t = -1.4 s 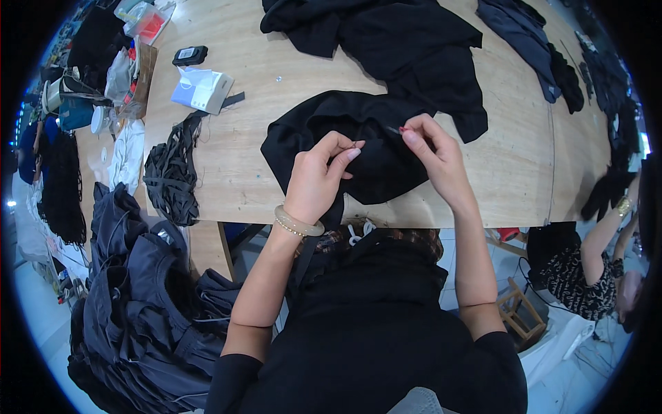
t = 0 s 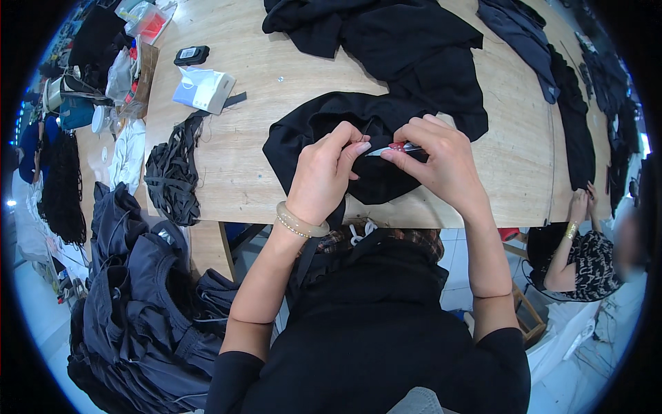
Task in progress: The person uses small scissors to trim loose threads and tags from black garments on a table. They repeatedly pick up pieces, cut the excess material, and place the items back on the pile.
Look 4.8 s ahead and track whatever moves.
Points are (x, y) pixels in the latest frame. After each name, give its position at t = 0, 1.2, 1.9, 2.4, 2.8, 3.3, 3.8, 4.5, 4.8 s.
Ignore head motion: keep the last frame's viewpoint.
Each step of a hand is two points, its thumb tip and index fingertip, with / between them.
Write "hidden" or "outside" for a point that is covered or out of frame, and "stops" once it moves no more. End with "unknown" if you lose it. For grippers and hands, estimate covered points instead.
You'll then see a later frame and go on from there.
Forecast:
red-handled thread snips: (395, 148) (397, 148) (434, 122) (383, 178) (394, 156) (363, 136) (386, 144) stops
left hand: (361, 144)/(361, 145) (357, 140)/(353, 141) (277, 177)/(277, 190) (345, 172)/(362, 177) (339, 163)/(352, 165) (344, 160)/(344, 144) (345, 147)/(343, 145) (343, 146)/(342, 144) (350, 145)/(344, 143)
right hand: (387, 158)/(406, 148) (390, 157)/(406, 148) (424, 130)/(432, 128) (376, 185)/(369, 158) (364, 153)/(370, 148) (343, 146)/(358, 147) (381, 149)/(392, 139) (373, 153)/(393, 142) (373, 156)/(394, 145)

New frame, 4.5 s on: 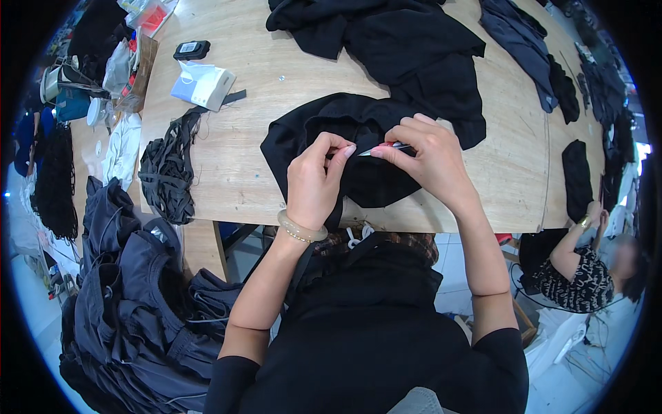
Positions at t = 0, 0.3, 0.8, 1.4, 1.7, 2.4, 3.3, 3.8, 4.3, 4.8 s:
red-handled thread snips: (387, 148) (385, 150) (399, 143) (397, 155) (389, 154) (417, 130) (384, 150) (385, 149) (398, 151) (369, 154)
left hand: (344, 149)/(343, 147) (352, 148)/(345, 146) (334, 151)/(331, 154) (353, 159)/(350, 157) (352, 157)/(350, 155) (352, 180)/(372, 186) (343, 171)/(353, 166) (343, 171)/(352, 166) (342, 173)/(354, 171) (342, 168)/(350, 163)
right hand: (375, 157)/(395, 146) (374, 159)/(396, 150) (388, 149)/(408, 142) (387, 166)/(405, 153) (378, 165)/(398, 154) (404, 138)/(413, 126) (376, 163)/(387, 141) (376, 162)/(389, 140) (371, 165)/(373, 139) (358, 142)/(365, 134)

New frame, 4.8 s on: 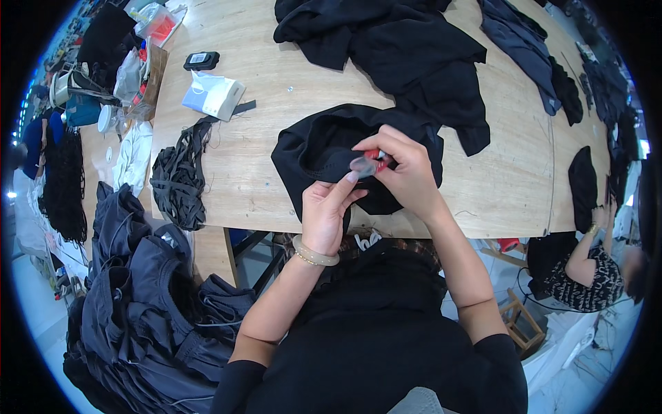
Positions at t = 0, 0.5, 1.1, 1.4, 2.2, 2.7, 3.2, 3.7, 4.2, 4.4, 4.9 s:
red-handled thread snips: (374, 161) (372, 167) (430, 123) (404, 142) (399, 144) (394, 145) (398, 144) (377, 187) (406, 146) (405, 144) (400, 145)
left hand: (348, 176)/(357, 170) (340, 165)/(345, 177) (341, 154)/(353, 156) (339, 152)/(352, 152) (339, 156)/(353, 159) (349, 161)/(356, 149) (349, 162)/(356, 148) (333, 148)/(361, 150) (352, 155)/(361, 149) (352, 157)/(359, 152) (350, 158)/(357, 153)
right hand: (364, 151)/(370, 143) (359, 147)/(363, 140) (389, 121)/(394, 131) (394, 151)/(417, 143) (387, 153)/(408, 144) (381, 156)/(406, 141) (383, 154)/(406, 141) (378, 165)/(370, 148) (391, 156)/(411, 136) (390, 154)/(409, 134) (384, 154)/(403, 135)

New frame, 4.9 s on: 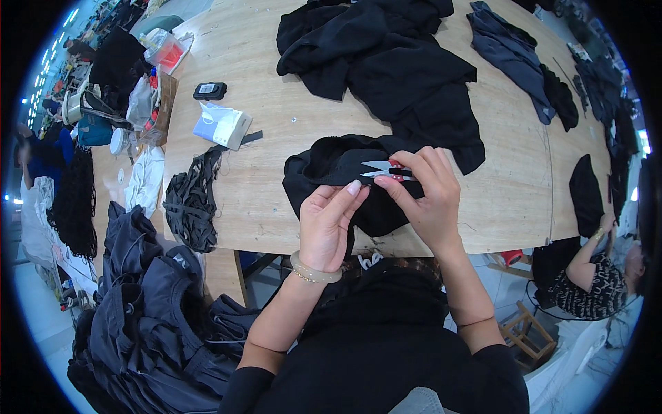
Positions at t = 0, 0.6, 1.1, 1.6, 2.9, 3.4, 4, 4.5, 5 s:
red-handled thread snips: (394, 171) (400, 163) (429, 153) (414, 170) (404, 176) (432, 163) (430, 103) (406, 156) (400, 149)
left hand: (349, 185)/(356, 180) (359, 190)/(365, 189) (365, 189)/(372, 189) (357, 186)/(364, 187) (360, 186)/(368, 184) (354, 187)/(359, 180) (348, 181)/(349, 185) (346, 177)/(347, 181) (356, 176)/(358, 176)
right hand: (380, 180)/(396, 162) (386, 172)/(397, 151) (412, 151)/(403, 167) (404, 180)/(417, 167) (393, 189)/(408, 168) (393, 175)/(413, 140) (423, 103)/(412, 105) (396, 166)/(407, 150) (396, 157)/(408, 147)

